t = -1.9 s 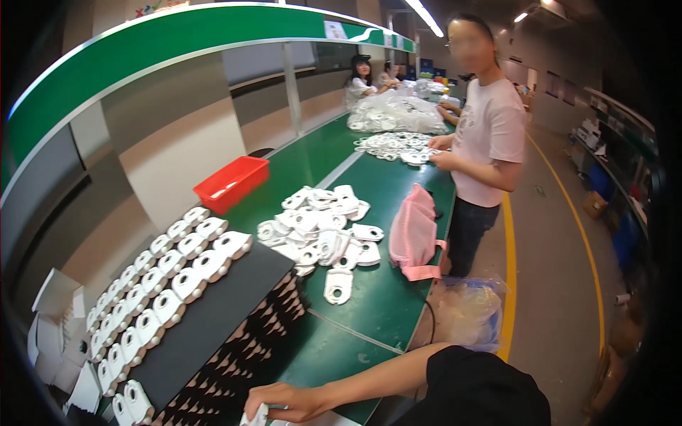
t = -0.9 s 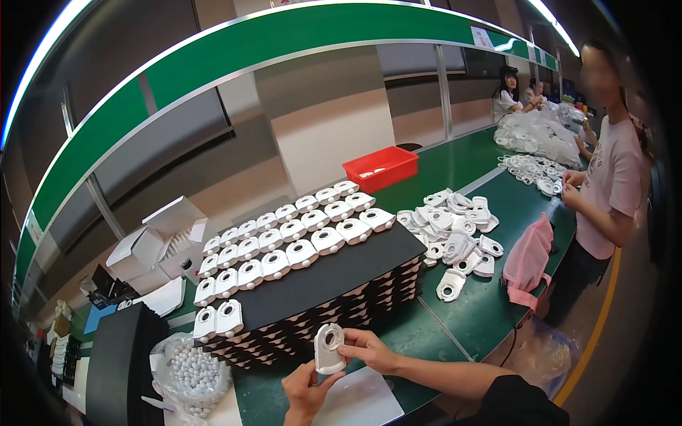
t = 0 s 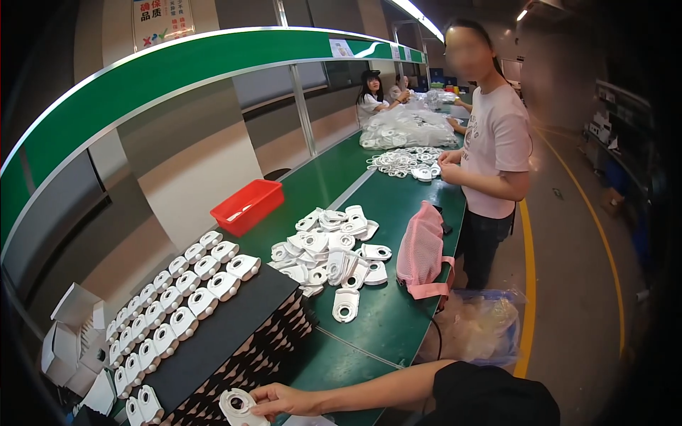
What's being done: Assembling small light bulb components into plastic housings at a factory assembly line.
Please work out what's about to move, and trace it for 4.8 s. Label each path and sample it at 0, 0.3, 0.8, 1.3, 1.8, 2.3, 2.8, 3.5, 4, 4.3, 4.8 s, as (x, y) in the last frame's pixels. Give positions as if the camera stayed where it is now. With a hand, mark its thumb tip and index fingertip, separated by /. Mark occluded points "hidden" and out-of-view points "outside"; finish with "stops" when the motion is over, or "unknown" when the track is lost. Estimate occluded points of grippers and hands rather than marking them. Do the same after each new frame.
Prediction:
right hand: (253, 409)/(246, 411) (253, 413)/(244, 414) (251, 410)/(242, 409) (252, 411)/(242, 409) (253, 412)/(242, 406) (251, 411)/(247, 408) (262, 419)/(258, 417) (262, 420)/(260, 421) (261, 416)/(261, 420) (260, 416)/(259, 420) outside

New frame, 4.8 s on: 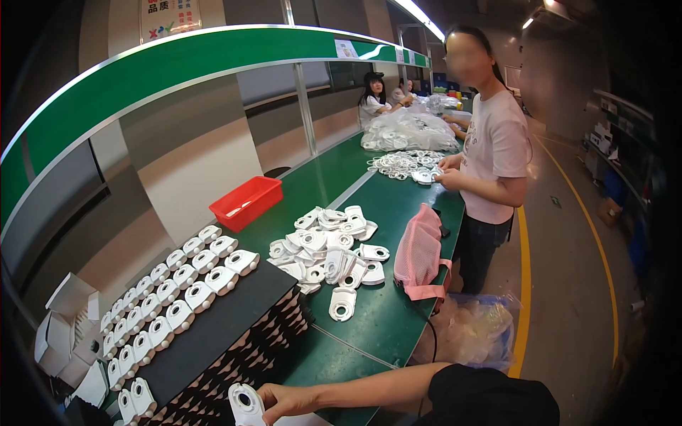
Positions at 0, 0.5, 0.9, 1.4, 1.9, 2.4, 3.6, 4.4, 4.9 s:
right hand: (262, 423)/(253, 423) (268, 425)/(257, 422) outside outside outside outside stops

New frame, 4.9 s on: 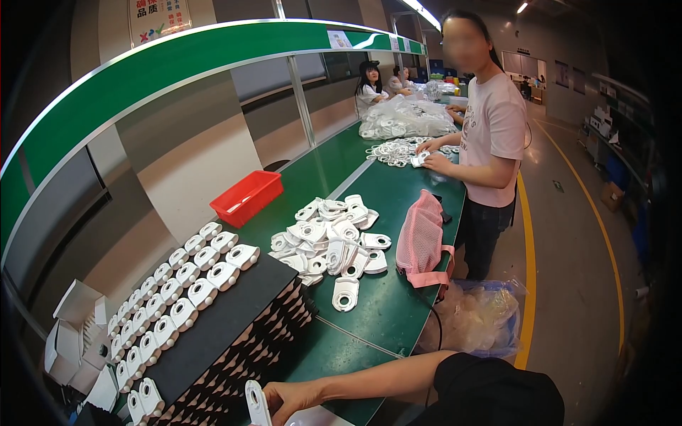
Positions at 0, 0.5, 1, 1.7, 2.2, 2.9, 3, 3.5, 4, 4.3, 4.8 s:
white plastic housing: (257, 405) (257, 404) (257, 404) (256, 403) (257, 404) (257, 400) (260, 400) (273, 407) (165, 382) stops
left hand: outside outside outside outside outside outside outside outside (189, 407)/(172, 402) (186, 396)/(174, 388) (191, 400)/(172, 391)

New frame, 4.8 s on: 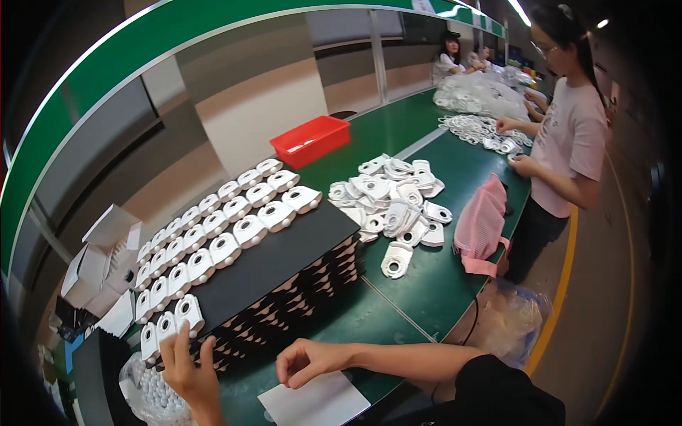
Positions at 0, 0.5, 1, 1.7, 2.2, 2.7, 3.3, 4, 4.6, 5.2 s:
left hand: (208, 343)/(191, 331) (270, 369)/(267, 363) (266, 362)/(266, 358) (260, 359)/(257, 353) (265, 363)/(261, 360) (270, 366)/(266, 363) (267, 365)/(262, 368) (264, 364)/(260, 368) (267, 363)/(264, 368) (267, 362)/(266, 362)
right hand: (291, 388)/(287, 384) (277, 380)/(282, 383) (271, 363)/(281, 360) (273, 357)/(266, 354) (276, 362)/(276, 361) (281, 364)/(284, 361) (280, 365)/(280, 361) stops

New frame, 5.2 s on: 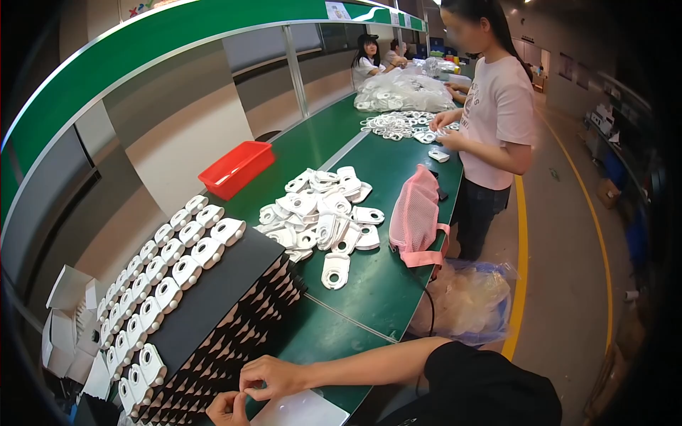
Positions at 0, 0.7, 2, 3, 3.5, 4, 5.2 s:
white plastic housing: (336, 271) (336, 271) (336, 271) (336, 271) (336, 271) (344, 280) (316, 358)
handful of small white bulbs: hidden hidden hidden (226, 411) (244, 415) hidden hidden
left hand: (241, 394)/(240, 394) (242, 389)/(243, 389) (252, 388)/(253, 389) (210, 393)/(222, 390) (247, 401)/(237, 384) (221, 385)/(240, 387) (237, 386)/(236, 372)
right hand: (250, 393)/(249, 390) (251, 391)/(250, 388) (261, 386)/(261, 385) (262, 394)/(270, 391) (282, 378)/(275, 376) (368, 299)/(349, 293) (328, 352)/(324, 347)

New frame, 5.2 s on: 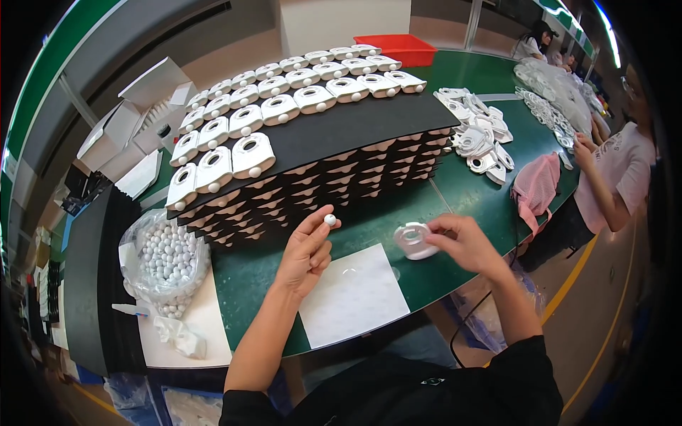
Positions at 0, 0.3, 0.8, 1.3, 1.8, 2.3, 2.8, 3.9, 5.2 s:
white plastic housing: (416, 240) (362, 259) (359, 265) (360, 267) (386, 221) (378, 223) (376, 230) (293, 143) (293, 143)
white plastic housing: (497, 174) (497, 174) (497, 174) (497, 174) (497, 174) (497, 174) (497, 174) (497, 174) (466, 184)
small white bulb: (330, 220) (329, 218) (328, 219) (331, 219) (352, 235) (355, 241) (358, 256) (298, 159) (298, 159)
handful of small white bulbs: hidden hidden hidden hidden hidden hidden hidden (305, 245) (313, 224)
left hand: (326, 224)/(331, 210) (326, 225)/(328, 217) (323, 224)/(326, 215) (326, 225)/(331, 211) (351, 244)/(349, 229) (356, 251)/(355, 235) (361, 267)/(352, 257) (312, 237)/(308, 219) (302, 214)/(317, 217)
right hand: (429, 241)/(426, 234) (376, 262)/(372, 255) (374, 264)/(372, 257) (374, 266)/(370, 258) (389, 226)/(379, 218) (385, 228)/(376, 220) (381, 236)/(372, 228) (331, 132)/(332, 115) (463, 198)/(469, 193)

